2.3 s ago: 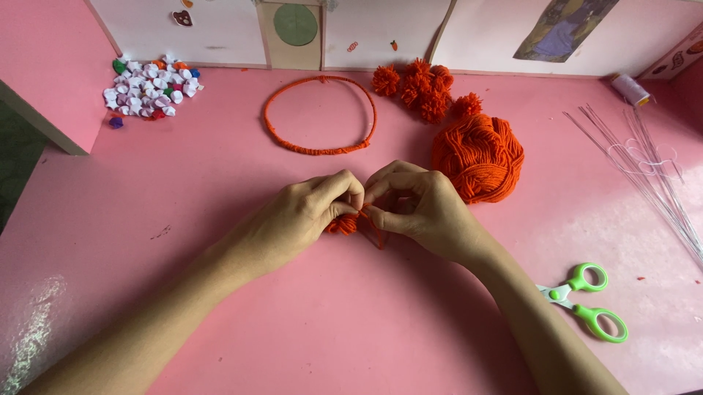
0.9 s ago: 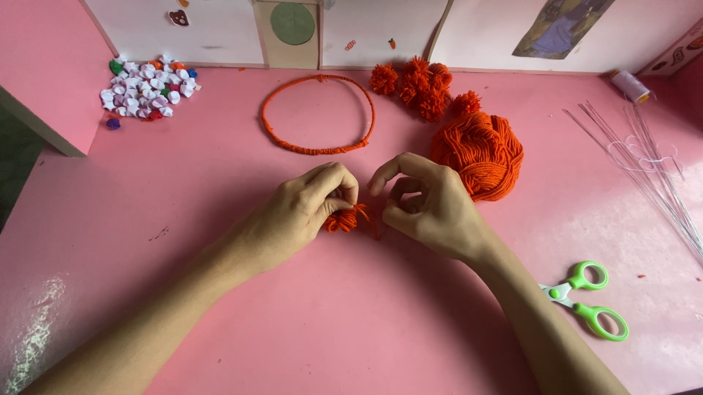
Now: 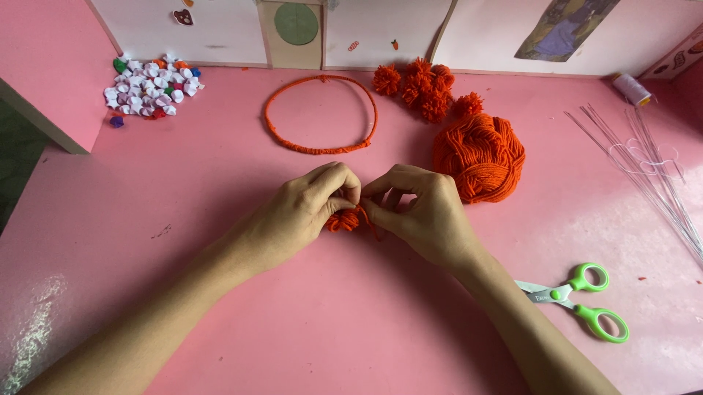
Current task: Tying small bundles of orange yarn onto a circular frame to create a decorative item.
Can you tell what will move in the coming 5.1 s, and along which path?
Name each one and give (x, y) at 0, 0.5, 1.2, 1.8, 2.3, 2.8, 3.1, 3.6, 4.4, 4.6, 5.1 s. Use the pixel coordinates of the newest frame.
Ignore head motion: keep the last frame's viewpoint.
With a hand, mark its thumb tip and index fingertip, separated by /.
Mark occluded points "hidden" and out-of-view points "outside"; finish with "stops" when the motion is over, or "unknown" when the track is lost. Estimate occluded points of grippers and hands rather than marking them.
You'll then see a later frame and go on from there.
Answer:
left hand: (350, 205)/(348, 202) (348, 203)/(348, 199) (346, 195)/(347, 189) (346, 193)/(346, 190) (351, 196)/(354, 192) (347, 197)/(349, 194) (348, 195)/(347, 197) stops
right hand: (363, 210)/(360, 203) (356, 218)/(357, 209) (362, 202)/(361, 200) (358, 211)/(360, 205) (358, 202)/(360, 206) (357, 202)/(361, 204) (358, 204)/(360, 201) (356, 210)/(361, 203) (359, 203)/(361, 198) (358, 196)/(358, 194) (374, 194)/(367, 188)

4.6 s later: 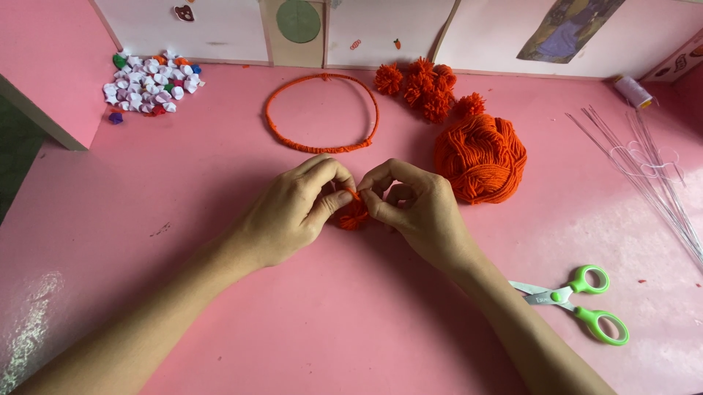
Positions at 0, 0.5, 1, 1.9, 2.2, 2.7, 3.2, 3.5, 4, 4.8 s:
small orange yarn bundle with tie strand: (351, 215) (350, 215) (351, 218) (345, 215) (346, 188) (341, 184) (334, 189) (327, 199) (320, 210) (320, 203)
left hand: (349, 192)/(348, 195) (349, 190)/(348, 193) (348, 190)/(347, 192) (351, 190)/(347, 195) (334, 171)/(334, 176) (316, 156)/(322, 157) (305, 150)/(309, 155) (308, 150)/(307, 160) (313, 159)/(310, 164) (329, 162)/(330, 160)
right hand: (359, 196)/(359, 193) (375, 194)/(369, 188) (370, 206)/(365, 200) (355, 206)/(360, 202) (362, 202)/(366, 201) (358, 213)/(363, 211) (360, 225)/(360, 225) (344, 247)/(347, 243) (331, 267)/(333, 265) (323, 227)/(328, 179)

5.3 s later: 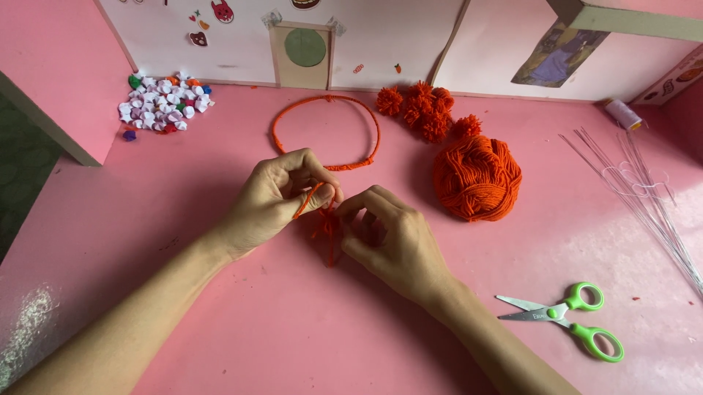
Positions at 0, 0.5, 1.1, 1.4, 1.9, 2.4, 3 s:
small orange yarn bundle with tie strand: (328, 224) (350, 227) (350, 191) (350, 196) (343, 198) (342, 196) (340, 187)
green-handled scissors: (569, 317) (569, 317) (569, 317) (569, 317) (569, 317) (569, 317) (535, 313)
left hand: (337, 189)/(337, 186) (349, 223)/(356, 210) (339, 181)/(366, 177) (344, 186)/(364, 176) (346, 199)/(349, 190) (337, 192)/(347, 193) (334, 191)/(344, 175)
right hand: (344, 239)/(339, 218) (354, 214)/(346, 208) (367, 195)/(363, 199) (365, 197)/(361, 201) (413, 185)/(400, 192) (579, 344)/(576, 299) (545, 325)/(543, 321)

